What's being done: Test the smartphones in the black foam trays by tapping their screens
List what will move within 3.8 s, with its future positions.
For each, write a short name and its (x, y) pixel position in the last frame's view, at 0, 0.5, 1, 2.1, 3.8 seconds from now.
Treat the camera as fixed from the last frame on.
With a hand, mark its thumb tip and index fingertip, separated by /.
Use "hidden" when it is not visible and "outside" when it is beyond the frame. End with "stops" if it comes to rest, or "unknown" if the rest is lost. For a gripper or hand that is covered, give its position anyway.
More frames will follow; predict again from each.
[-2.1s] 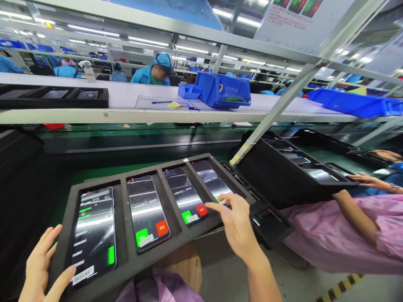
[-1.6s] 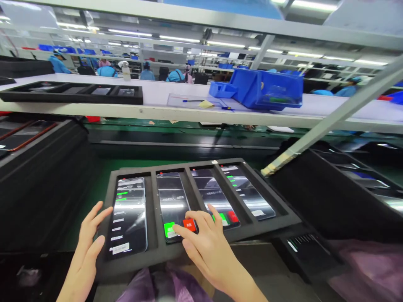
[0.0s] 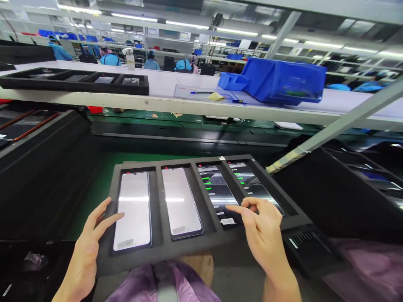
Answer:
right hand: (241, 211)/(223, 206) (277, 205)/(259, 200) (246, 199)/(258, 183) (227, 193)/(241, 178) (238, 231)/(220, 220)

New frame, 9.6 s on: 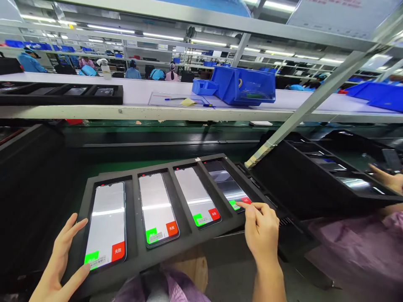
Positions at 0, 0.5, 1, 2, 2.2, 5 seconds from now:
right hand: (249, 209)/(235, 205) (239, 217)/(224, 208) (160, 256)/(155, 238) (178, 227)/(167, 219) (173, 231)/(162, 221) (251, 190)/(233, 199)

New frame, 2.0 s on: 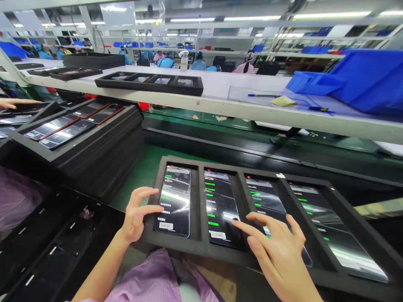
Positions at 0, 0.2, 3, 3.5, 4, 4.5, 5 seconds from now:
right hand: (248, 239)/(231, 223) (242, 240)/(227, 223) (402, 257)/(343, 249) (394, 251)/(339, 234) (351, 242)/(308, 230) (305, 234)/(273, 226) (370, 233)/(330, 230)

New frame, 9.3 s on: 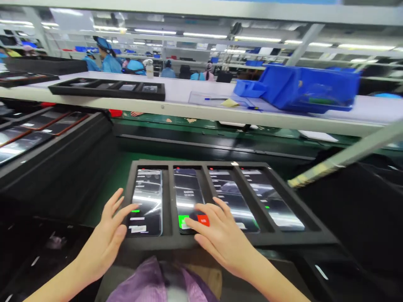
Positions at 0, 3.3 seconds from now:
left hand: (125, 222)/(138, 207) (129, 238)/(136, 218)
right hand: (198, 232)/(187, 221) (203, 245)/(194, 223)

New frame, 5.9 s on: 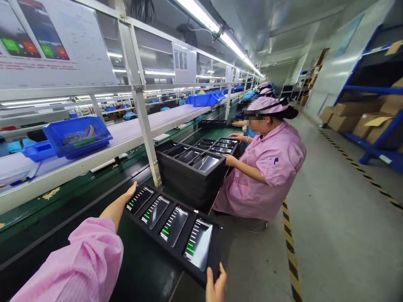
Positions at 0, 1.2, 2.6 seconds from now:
black foam tray with four smartphones: (166, 218) outside outside
right hand: (211, 267)/(217, 263) outside/(91, 278) outside

